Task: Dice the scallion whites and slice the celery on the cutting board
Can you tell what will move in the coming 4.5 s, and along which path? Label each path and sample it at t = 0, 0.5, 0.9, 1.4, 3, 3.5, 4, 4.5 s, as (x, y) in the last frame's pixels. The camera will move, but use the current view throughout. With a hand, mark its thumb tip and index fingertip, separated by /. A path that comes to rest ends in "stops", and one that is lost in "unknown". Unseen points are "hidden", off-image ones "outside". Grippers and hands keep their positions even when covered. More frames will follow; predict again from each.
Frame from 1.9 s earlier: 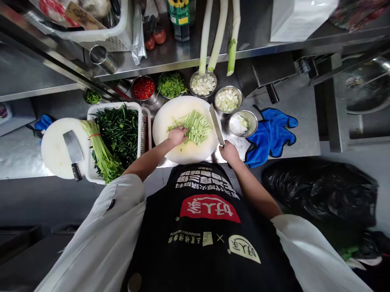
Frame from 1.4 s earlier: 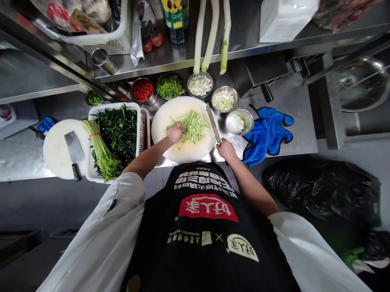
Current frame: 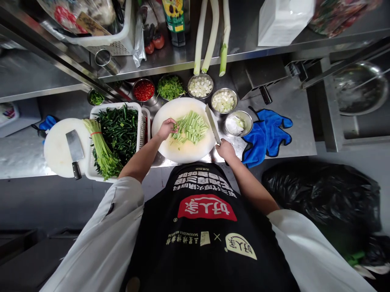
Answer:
left hand: (176, 126)/(174, 124) (180, 134)/(182, 131) (177, 130)/(178, 131) (176, 134)/(178, 134) (176, 120)/(176, 119) (171, 129)/(172, 129) (169, 140)/(171, 140) (177, 150)/(178, 152)

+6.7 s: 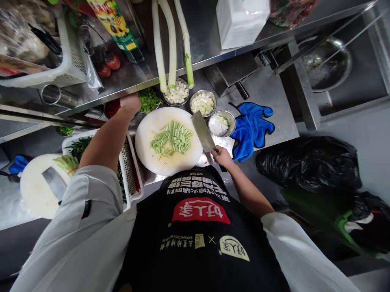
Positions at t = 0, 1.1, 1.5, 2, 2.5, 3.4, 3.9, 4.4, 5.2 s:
cleaver with black handle: (204, 134) (195, 150) (212, 148) (239, 143) (239, 137) (189, 151) (230, 148) (239, 136) (182, 151)
pile of sliced celery: (172, 138) (169, 137) (172, 136) (161, 140) (161, 140) (164, 144) (162, 144) (162, 144) (164, 139)
right hand: (208, 150)/(212, 153) (196, 161)/(202, 162) (213, 158)/(219, 161) (242, 151)/(248, 152) (240, 155)/(247, 158) (194, 163)/(200, 163) (231, 158)/(237, 162) (242, 154)/(248, 157) (187, 160)/(194, 158)

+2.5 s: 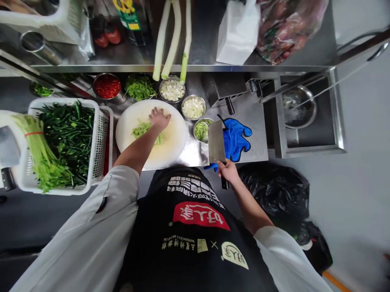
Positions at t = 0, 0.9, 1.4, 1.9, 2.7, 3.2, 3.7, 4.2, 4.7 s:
cleaver with black handle: (217, 144) (169, 147) (206, 151) (217, 143) (163, 145) (168, 150) (201, 154) (206, 153) (200, 146)
pile of sliced celery: (145, 131) (148, 135) (145, 133) (145, 133) (149, 130) (158, 130) (200, 132) (199, 133) (197, 138)
left hand: (170, 116)/(164, 111) (167, 138)/(164, 130) (210, 136)/(212, 128) (197, 131)/(199, 130) (158, 137)/(151, 127) (164, 137)/(161, 127) (205, 136)/(204, 132) (202, 139)/(208, 137) (158, 127)/(158, 121)
right hand: (214, 160)/(220, 165) (170, 159)/(177, 161) (205, 160)/(210, 166) (216, 159)/(221, 164) (165, 154)/(172, 154) (169, 161)/(176, 163) (200, 162)/(206, 166) (206, 164)/(212, 168) (200, 162)/(205, 167)

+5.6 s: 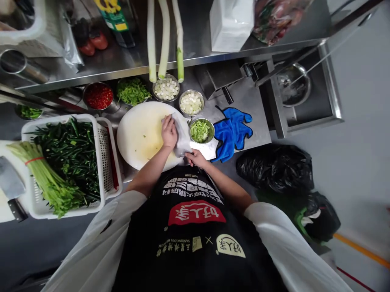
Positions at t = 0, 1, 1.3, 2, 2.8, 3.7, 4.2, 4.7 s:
cleaver with black handle: (183, 139) (233, 134) (238, 137) (230, 132) (173, 136) (184, 134) (170, 138) (161, 135)
pile of sliced celery: (200, 131) (200, 131) (200, 131) (208, 139) (206, 137) stops
small steel bowl: (202, 131) (202, 131) (202, 131) (210, 138) stops
bunch of leafy celery: (46, 180) (46, 180) (46, 180) (46, 180) hidden (148, 150) (146, 155) (137, 155)
red rubber band: (34, 160) (34, 160) (34, 160) (34, 160) hidden (159, 139) (159, 140) (147, 136)
right hand: (183, 155)/(187, 157) (234, 150)/(233, 155) (239, 152)/(236, 158) (229, 148)/(232, 151) (185, 150)/(187, 149) (193, 151)/(193, 152) (183, 152)/(185, 152) (175, 147)/(178, 148)

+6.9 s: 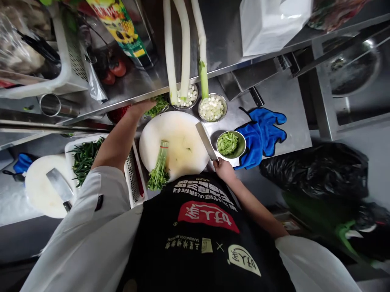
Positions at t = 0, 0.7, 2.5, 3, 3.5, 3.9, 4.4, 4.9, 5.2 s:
cleaver with black handle: (207, 143) (207, 144) (185, 138) (186, 147) stops
bunch of leafy celery: (161, 165) (161, 165) (160, 167) (192, 168) (195, 169) (194, 170) (196, 172) (197, 170) (205, 165)
red rubber band: (164, 146) (164, 146) (150, 143) (177, 144) (180, 149) (176, 149) (177, 155) (168, 161) hidden
right hand: (214, 161)/(215, 162) (215, 161)/(215, 163) (195, 158)/(196, 148) (186, 174)/(184, 162) (197, 173)/(196, 162) (195, 175)/(193, 164) (197, 176)/(195, 165) (201, 173)/(197, 164) (206, 170)/(204, 159)

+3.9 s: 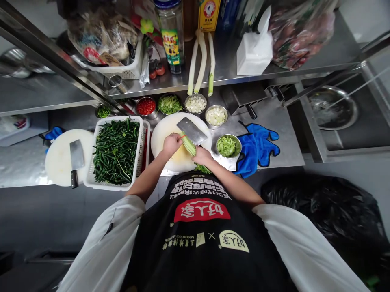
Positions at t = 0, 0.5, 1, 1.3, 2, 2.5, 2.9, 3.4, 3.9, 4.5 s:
bunch of leafy celery: (194, 152) (195, 152) (196, 153) (204, 153) (210, 150) (209, 148) (200, 148) (191, 145) (182, 145) (185, 143)
red rubber band: (182, 137) (182, 139) (175, 141) hidden hidden hidden hidden hidden hidden hidden
left hand: (179, 140)/(180, 141) (180, 143)/(179, 142) (177, 141)/(173, 138) (166, 132)/(163, 130) (175, 129)/(171, 129) (176, 127)/(176, 124) (183, 147)/(183, 145) (176, 131)/(175, 135) (175, 132)/(174, 132) (174, 135)/(173, 132)
right hand: (194, 159)/(194, 151) (196, 160)/(195, 152) (199, 158)/(197, 151) (204, 159)/(204, 150) (207, 155)/(208, 149) (208, 156)/(210, 151) (202, 156)/(201, 150) (189, 151)/(190, 147) (180, 152)/(180, 147) (185, 151)/(185, 144)

